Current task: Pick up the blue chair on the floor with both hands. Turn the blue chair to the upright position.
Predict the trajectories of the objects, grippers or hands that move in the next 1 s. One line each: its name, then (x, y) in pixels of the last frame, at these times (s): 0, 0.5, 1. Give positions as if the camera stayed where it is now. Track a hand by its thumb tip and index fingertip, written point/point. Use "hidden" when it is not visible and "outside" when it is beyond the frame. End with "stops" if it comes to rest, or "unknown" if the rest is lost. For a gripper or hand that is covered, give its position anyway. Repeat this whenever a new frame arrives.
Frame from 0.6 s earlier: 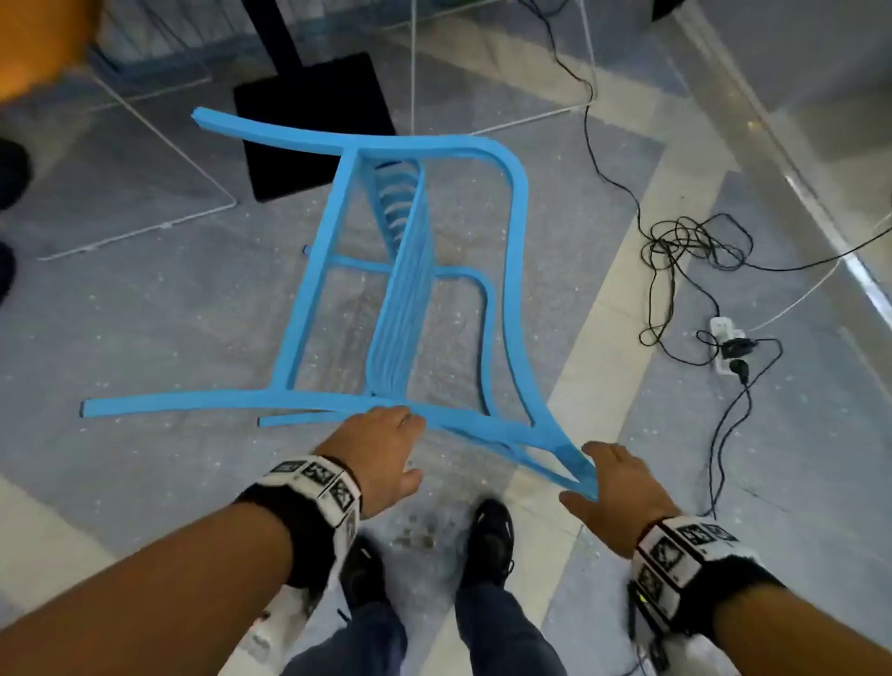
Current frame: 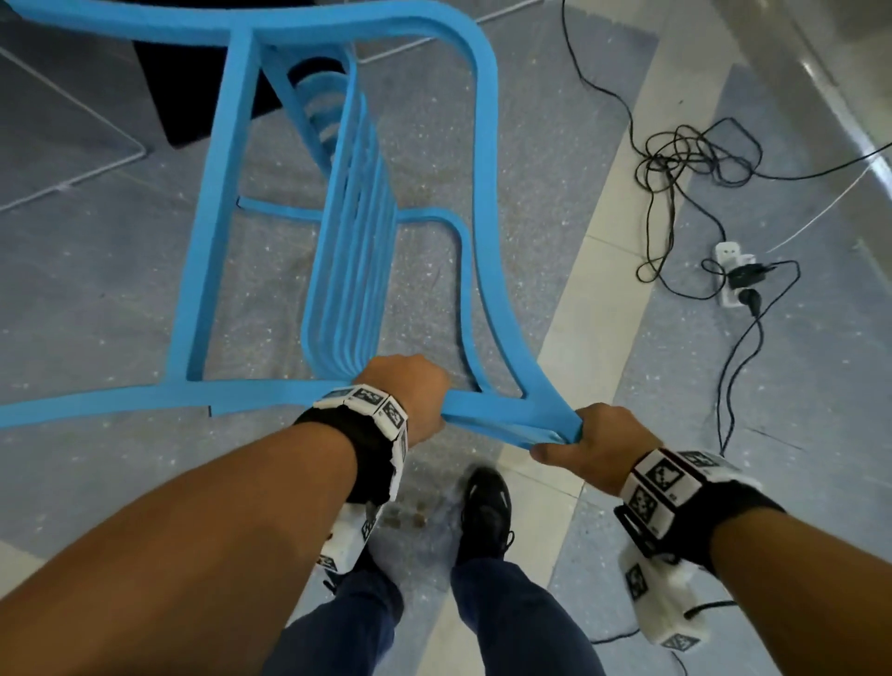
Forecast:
blue slatted chair: (351, 258) (272, 134) outside
left hand: (442, 418)/(430, 401) (431, 356)/(388, 324) (262, 461)/(181, 445)
right hand: (528, 451)/(567, 453) (607, 329)/(627, 309) unknown

